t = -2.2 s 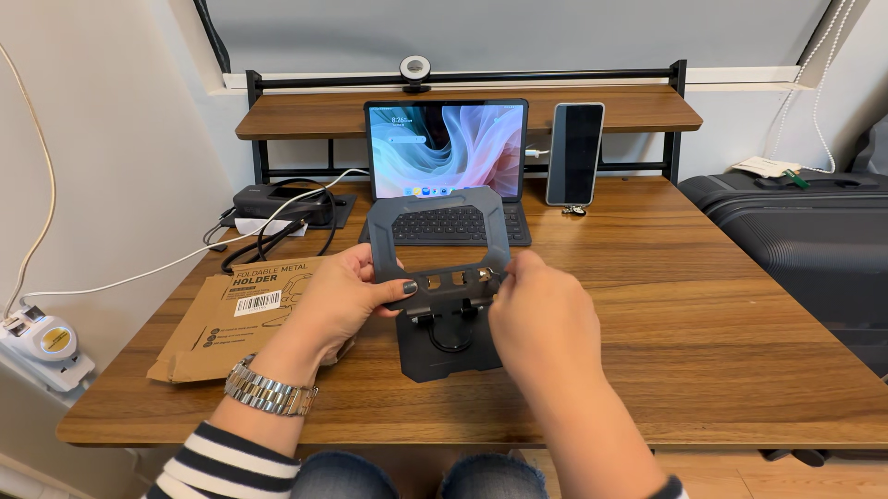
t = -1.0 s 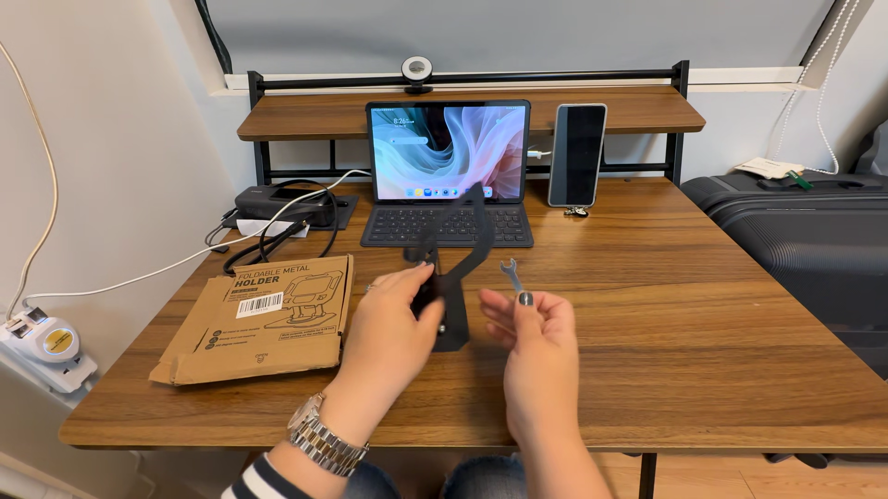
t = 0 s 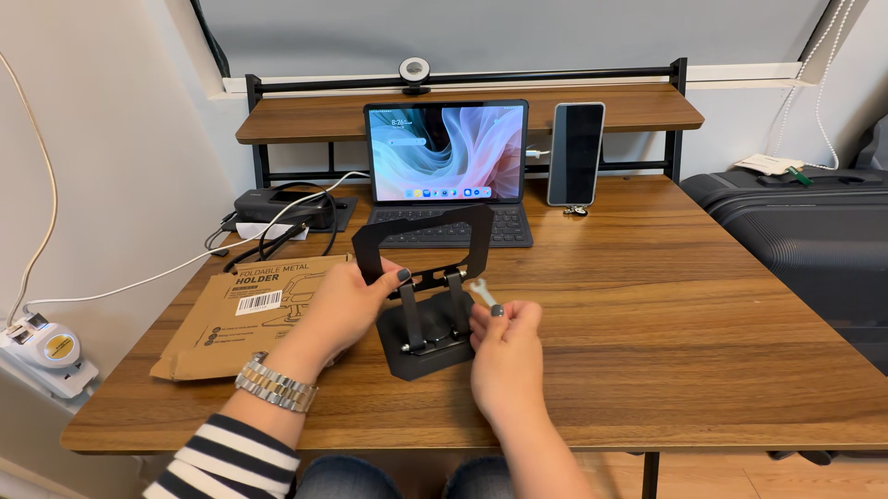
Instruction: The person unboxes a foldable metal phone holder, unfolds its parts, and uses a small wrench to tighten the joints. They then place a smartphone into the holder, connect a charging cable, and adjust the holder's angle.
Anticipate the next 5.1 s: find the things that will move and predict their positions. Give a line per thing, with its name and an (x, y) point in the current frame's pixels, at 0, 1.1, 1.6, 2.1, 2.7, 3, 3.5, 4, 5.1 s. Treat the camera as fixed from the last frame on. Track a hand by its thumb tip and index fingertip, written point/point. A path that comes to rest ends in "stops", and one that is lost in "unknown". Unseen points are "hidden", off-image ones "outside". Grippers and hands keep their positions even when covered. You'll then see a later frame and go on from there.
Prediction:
small silver wrench: (487, 295) (475, 280) (479, 284) (474, 285) (480, 285) (471, 282) (469, 279) hidden (469, 280)
left hand: (402, 275)/(406, 282) (401, 283)/(410, 285) (401, 281)/(411, 282) (402, 282)/(408, 287) (399, 281)/(405, 284) (402, 281)/(408, 283) (403, 288)/(408, 289) stops
right hand: (499, 304)/(495, 308) (487, 292)/(492, 281) (491, 290)/(489, 287) (486, 292)/(486, 288) (493, 304)/(494, 307) (481, 302)/(482, 294) (480, 309)/(480, 289) (477, 291)/(484, 290) (489, 306)/(485, 291)

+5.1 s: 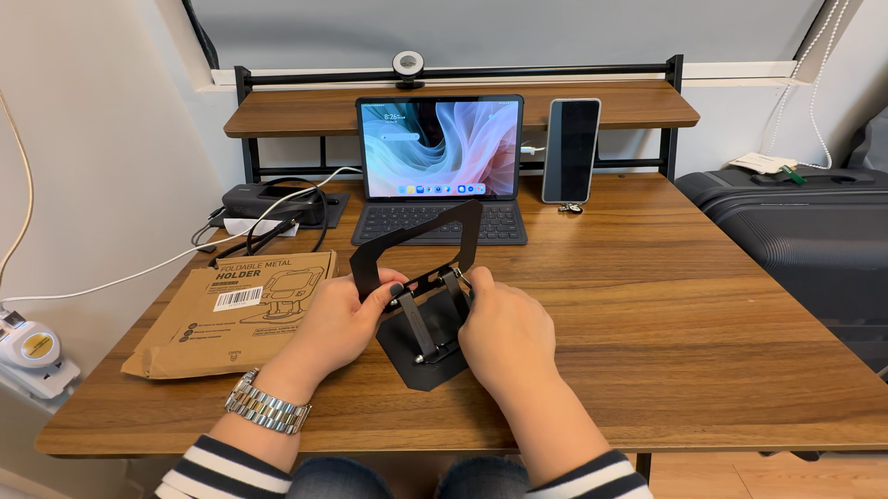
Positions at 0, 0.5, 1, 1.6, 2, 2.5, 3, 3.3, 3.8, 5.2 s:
small silver wrench: (463, 280) (466, 282) (466, 287) (469, 288) (469, 290) (465, 282) (472, 289) (477, 293) (501, 328) (483, 335)
left hand: (394, 288)/(402, 288) (390, 288)/(401, 285) (391, 287)/(401, 284) (393, 290)/(404, 289) (391, 290)/(402, 287) (392, 290)/(403, 289) (395, 298)/(407, 291) (387, 291)/(401, 284) (422, 331)/(414, 319) (421, 309)/(428, 305)
right hand: (483, 306)/(480, 291) (482, 300)/(482, 292) (479, 302)/(483, 298) (480, 295)/(482, 296) (481, 307)/(484, 312) (478, 297)/(477, 289) (464, 285)/(477, 280) (493, 311)/(496, 301) (508, 343)/(509, 339) (488, 346)/(494, 355)

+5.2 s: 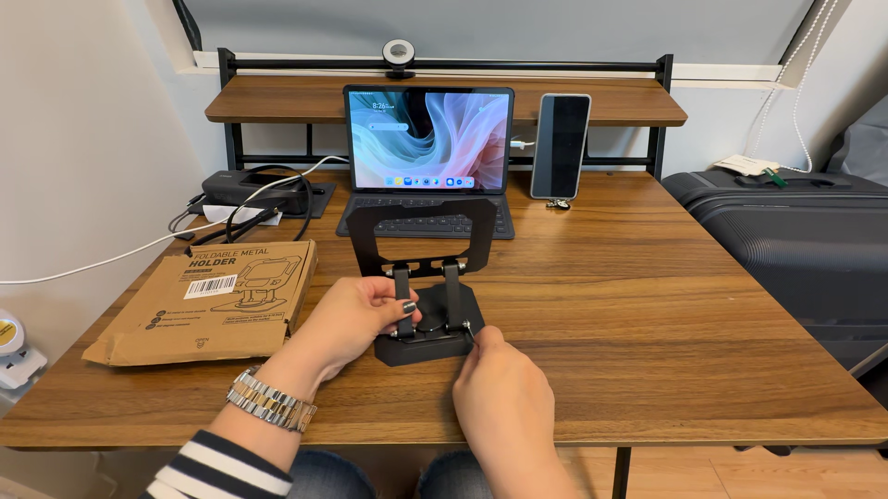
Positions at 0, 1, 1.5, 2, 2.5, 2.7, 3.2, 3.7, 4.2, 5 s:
small silver wrench: (472, 333) (483, 330) (489, 329) (470, 334) (467, 326) (467, 328) (468, 333) (452, 343) (470, 319) (435, 354)
left hand: (410, 305)/(416, 302) (411, 301)/(420, 300) (411, 304)/(418, 302) (412, 302)/(419, 301) (410, 306)/(417, 304) (412, 306)/(415, 305) (410, 304)/(415, 302) (409, 296)/(416, 297) (406, 309)/(405, 317) (427, 319)/(424, 322)
right hand: (476, 343)/(482, 352) (471, 301)/(478, 311) (495, 345)/(501, 344) (473, 346)/(478, 354) (470, 349)/(473, 335) (467, 335)/(472, 330) (482, 344)/(487, 343) (471, 367)/(475, 358) (486, 335)/(490, 328) (447, 370)/(449, 370)

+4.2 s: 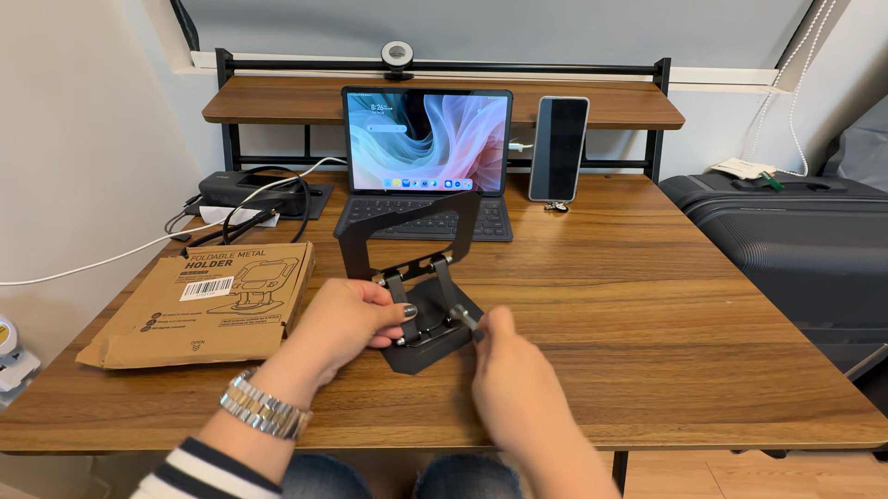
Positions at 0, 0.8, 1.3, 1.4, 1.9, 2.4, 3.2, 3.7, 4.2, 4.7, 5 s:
small silver wrench: (468, 320) (433, 355) (433, 355) (432, 354) (427, 350) (424, 348) (432, 343) (437, 340) (425, 350) stops
left hand: (405, 309)/(403, 317) (425, 320)/(422, 322) (424, 318)/(420, 321) (423, 317)/(420, 320) (422, 317)/(417, 320) (420, 316)/(416, 320) (411, 319)/(417, 321) (420, 315)/(415, 317) stops
right hand: (484, 336)/(488, 329) (445, 371)/(447, 371) (448, 376)/(447, 364) (448, 373)/(446, 363) (444, 381)/(438, 370) (442, 379)/(438, 370) (424, 335)/(428, 334) (447, 360)/(449, 358) (437, 364)/(439, 366) (440, 364)/(442, 364) (441, 360)/(441, 359)

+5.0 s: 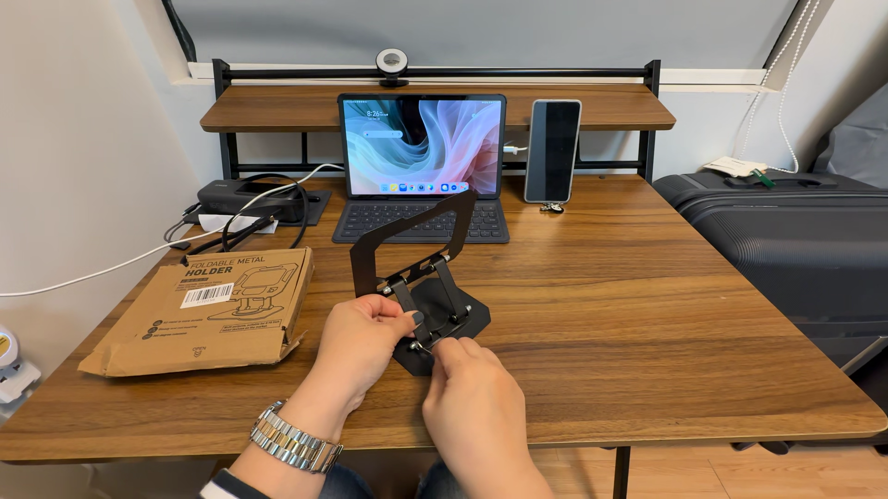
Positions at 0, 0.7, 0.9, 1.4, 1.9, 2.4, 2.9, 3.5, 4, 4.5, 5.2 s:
black foldable metal holder: (419, 281) (418, 280) (416, 273) (418, 275) (419, 283) (418, 276) (418, 272) (422, 276) (461, 307) (479, 300) (452, 291)
small silver wrench: (425, 349) hidden hidden hidden (430, 313) (400, 297) (397, 294) (399, 298) (486, 282) (508, 293) (563, 319)
left hand: (414, 317)/(411, 321) (415, 317)/(411, 320) (410, 313)/(407, 323) (412, 319)/(409, 324) (360, 307)/(337, 284) (377, 305)/(374, 300) (378, 305)/(371, 304) (382, 303)/(383, 290) (423, 354)/(396, 302) (469, 387)/(465, 333) (427, 271)/(418, 210)
right hand: (437, 361)/(437, 361) (428, 365)/(425, 344) (416, 349)/(420, 341) (415, 350)/(419, 345) (446, 321)/(448, 314) (413, 306)/(415, 305) (419, 316)/(411, 304) (425, 312)/(417, 311) (498, 289)/(499, 285) (511, 289)/(508, 295) (551, 325)/(564, 300)

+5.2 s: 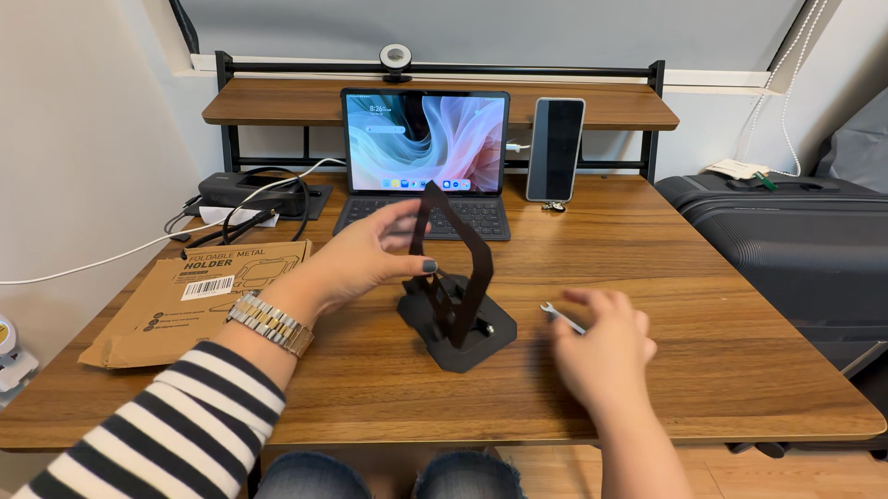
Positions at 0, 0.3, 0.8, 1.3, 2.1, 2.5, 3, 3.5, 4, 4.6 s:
black foldable metal holder: (454, 288) (442, 307) (435, 296) (435, 281) (439, 276) (448, 262) (454, 253) (442, 264) (442, 260) (431, 272)
left hand: (430, 268)/(421, 206) (405, 275)/(404, 257) (392, 282)/(371, 286) (407, 285)/(382, 295) (388, 255)/(387, 262) (402, 232)/(401, 238) (420, 209)/(430, 212) (397, 228)/(402, 224) (399, 224)/(405, 216) (386, 230)/(392, 228)
right hand: (551, 325)/(564, 300) (467, 401)/(471, 322) (442, 373)/(490, 314) (377, 405)/(416, 334) (440, 367)/(454, 329) (463, 350)/(459, 346) (461, 349)/(461, 346) (422, 342)/(454, 340) (435, 343)/(452, 347) (470, 336)/(468, 323)

